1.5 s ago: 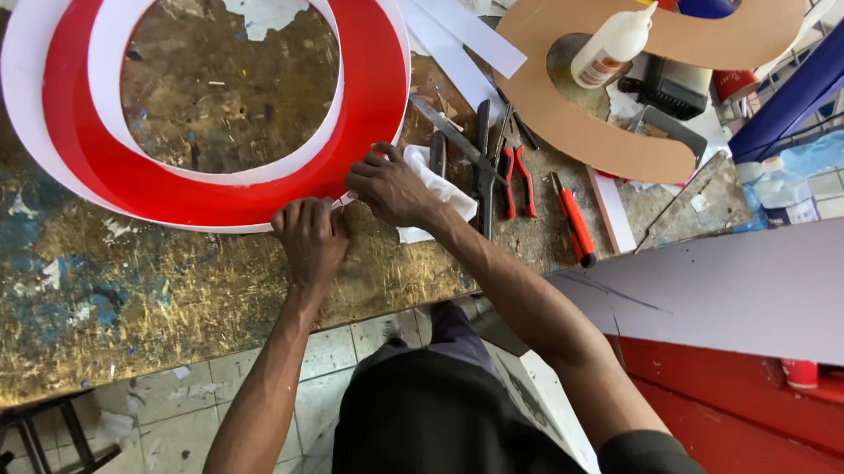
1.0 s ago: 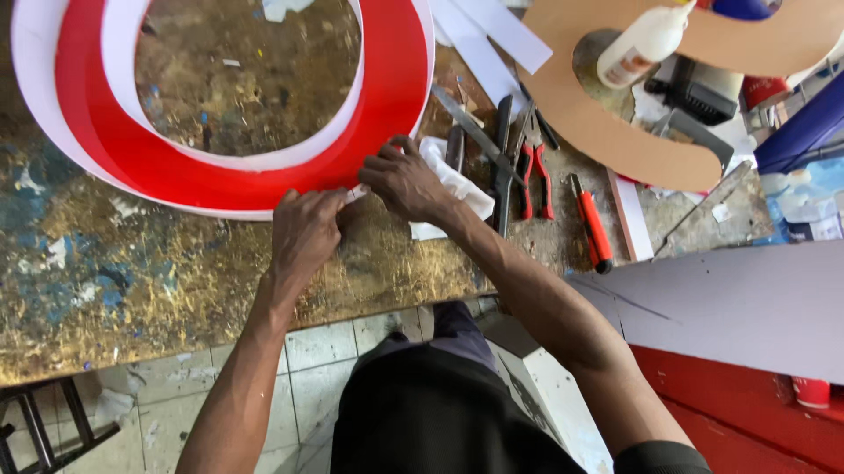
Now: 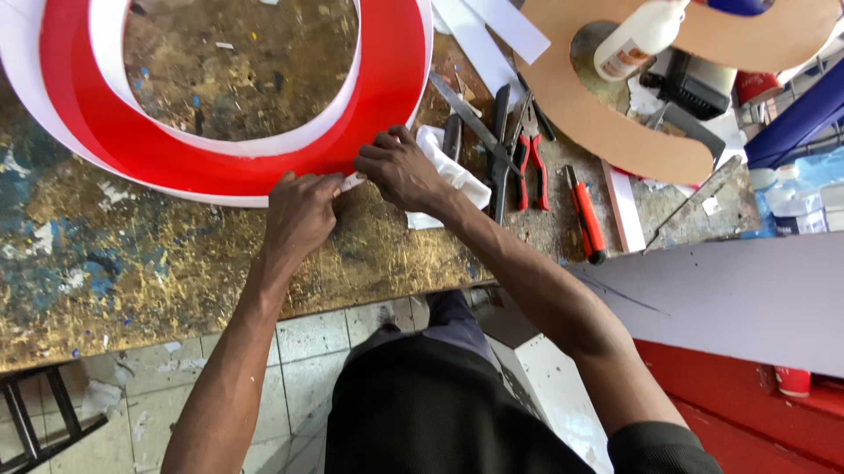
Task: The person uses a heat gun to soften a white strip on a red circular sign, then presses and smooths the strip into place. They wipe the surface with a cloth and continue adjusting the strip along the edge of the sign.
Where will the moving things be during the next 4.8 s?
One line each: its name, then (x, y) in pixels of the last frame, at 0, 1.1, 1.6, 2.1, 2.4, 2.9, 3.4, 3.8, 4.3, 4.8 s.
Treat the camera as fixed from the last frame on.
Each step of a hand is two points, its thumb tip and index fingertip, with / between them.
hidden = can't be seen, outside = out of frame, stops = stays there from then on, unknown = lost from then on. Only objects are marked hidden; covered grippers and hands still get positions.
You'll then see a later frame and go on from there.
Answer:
white cloth: (451, 178) (451, 178) (451, 178) (451, 178) (451, 178) (451, 178) (447, 185) (437, 185) (437, 179) (403, 40)
left hand: (326, 189)/(347, 186) (327, 194)/(345, 180) (346, 190)/(346, 183) (353, 183)/(345, 182) (357, 180)/(350, 185) (358, 180)/(355, 169) (331, 190)/(334, 180) (335, 185)/(340, 178) (339, 183)/(340, 180) (345, 178)/(343, 175)
right hand: (359, 173)/(365, 172) (360, 174)/(367, 174) (363, 178)/(361, 172) (359, 181)/(358, 170) (361, 177)/(364, 170) (405, 183)/(388, 163) (410, 191)/(405, 192) (416, 212)/(411, 213) (462, 165)/(459, 157) (492, 229)/(464, 221)

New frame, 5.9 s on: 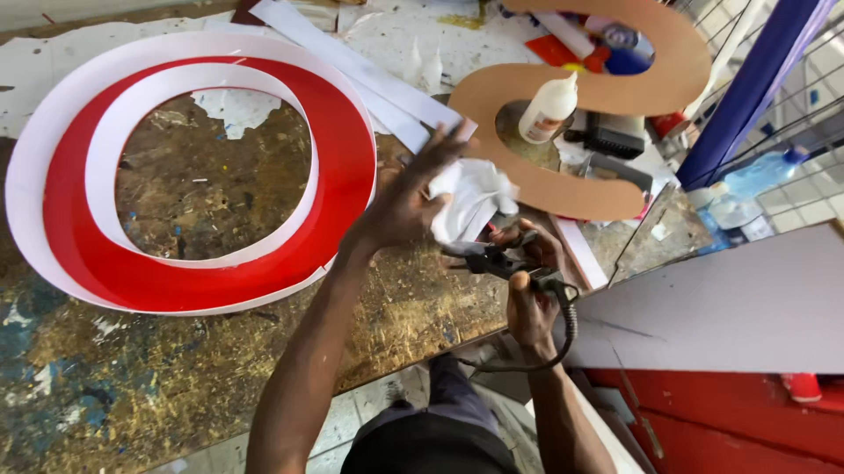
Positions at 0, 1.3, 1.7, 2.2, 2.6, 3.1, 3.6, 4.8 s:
black corded heating tool: (504, 262) (313, 239) (308, 230) (309, 236) (309, 241) (297, 238) (297, 248) (292, 246)
left hand: (451, 198)/(474, 142) (292, 287)/(291, 283) (298, 285)/(292, 285) (299, 283)/(290, 288) (291, 289)/(287, 292) (287, 290)/(279, 294) (288, 290)/(287, 282) (288, 285)/(289, 283)
right hand: (519, 277)/(526, 221) (289, 235)/(296, 230) (275, 229)/(295, 231) (278, 245)/(290, 239) (274, 242)/(275, 226) (263, 241)/(272, 234) (263, 254)/(280, 253) (248, 249)/(266, 243)

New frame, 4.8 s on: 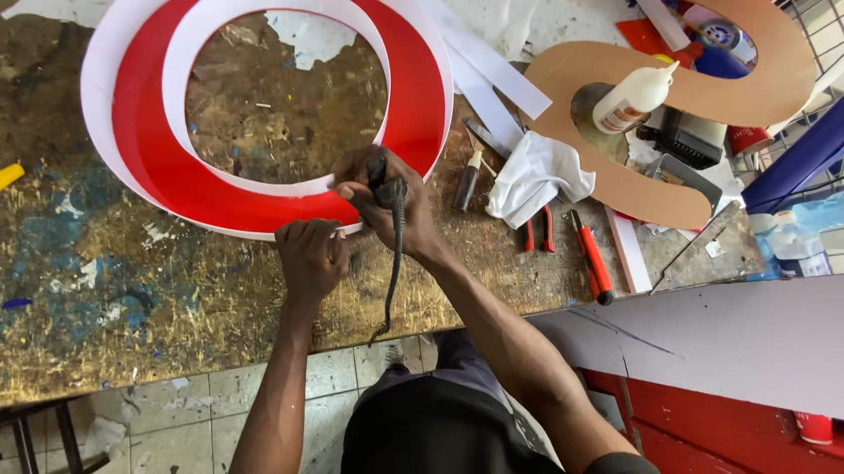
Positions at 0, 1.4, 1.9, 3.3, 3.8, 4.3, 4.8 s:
black corded heating tool: (382, 184) (379, 188) (385, 191) (411, 213) (414, 211) (412, 211) (409, 203)
left hand: (341, 229)/(342, 227) (354, 231)/(340, 229) (357, 235)/(343, 224) (373, 254)/(365, 241) stops
right hand: (333, 180)/(350, 178) (342, 195)/(355, 192) (347, 191)/(358, 197) (375, 218)/(383, 215) (376, 213)/(386, 215) stops

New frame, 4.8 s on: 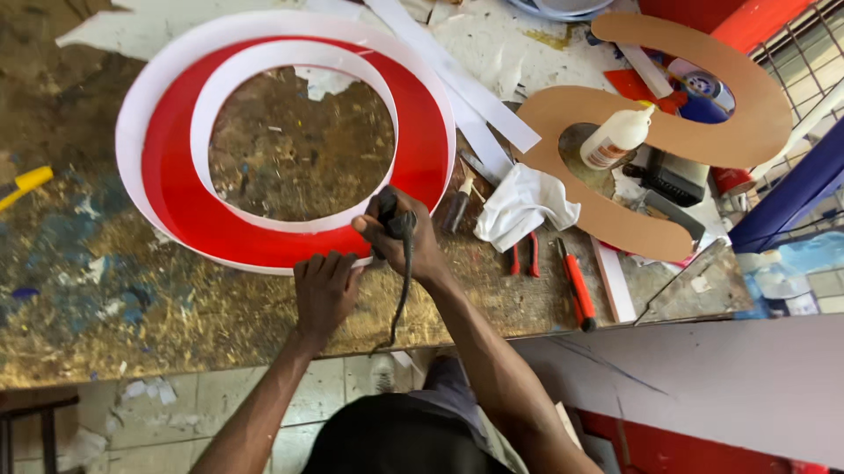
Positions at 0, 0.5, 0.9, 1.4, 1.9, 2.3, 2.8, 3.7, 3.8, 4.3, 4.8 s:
left hand: (359, 268)/(353, 258) (359, 268)/(354, 258) (359, 262)/(351, 259) (353, 258)/(354, 260) (355, 256)/(350, 260) (357, 261)/(352, 264) (354, 262)/(353, 263) (357, 256)/(352, 256) (356, 257)/(349, 259) (353, 259)/(334, 267) (350, 257)/(335, 269)
right hand: (356, 218)/(370, 224) (359, 214)/(372, 220) (354, 214)/(369, 221) (362, 207)/(374, 219) (361, 199)/(369, 207) (356, 204)/(361, 202) (363, 209)/(374, 215) (365, 208)/(375, 216) (365, 208)/(371, 210) (365, 212)/(366, 202) (364, 214)/(362, 198)

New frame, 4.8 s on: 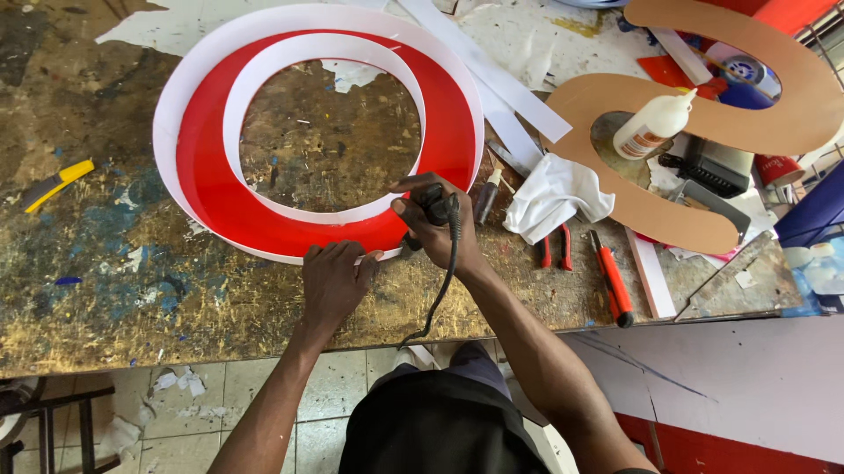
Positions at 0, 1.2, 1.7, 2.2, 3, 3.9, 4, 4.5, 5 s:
black corded heating tool: (431, 207) (434, 208) (430, 207) (435, 210) (434, 212) (474, 188) (468, 191) (442, 207) (431, 200)
left hand: (378, 250)/(362, 262) (381, 255)/(364, 265) (377, 253)/(365, 264) (380, 255)/(364, 266) (378, 254)/(363, 263) (400, 253)/(387, 255) (403, 250)/(386, 252) (387, 253)/(384, 258) (389, 259)/(382, 260)
right hand: (395, 204)/(394, 189) (395, 201)/(397, 190) (395, 194)/(394, 182) (399, 198)/(396, 189) (398, 201)/(397, 196) (452, 170)/(448, 144) (447, 172)/(441, 153) (414, 197)/(417, 165) (405, 179)/(411, 188)

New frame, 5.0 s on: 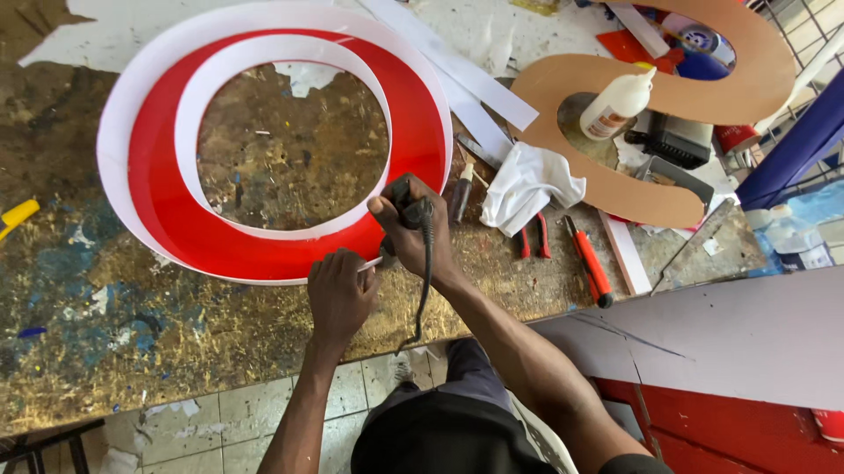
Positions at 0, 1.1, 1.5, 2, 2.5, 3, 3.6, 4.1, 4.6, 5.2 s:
right hand: (375, 195)/(382, 203) (366, 218)/(368, 173) (366, 216)/(364, 190) (372, 214)/(365, 181) (372, 216)/(365, 192) (369, 215)/(364, 198) stops

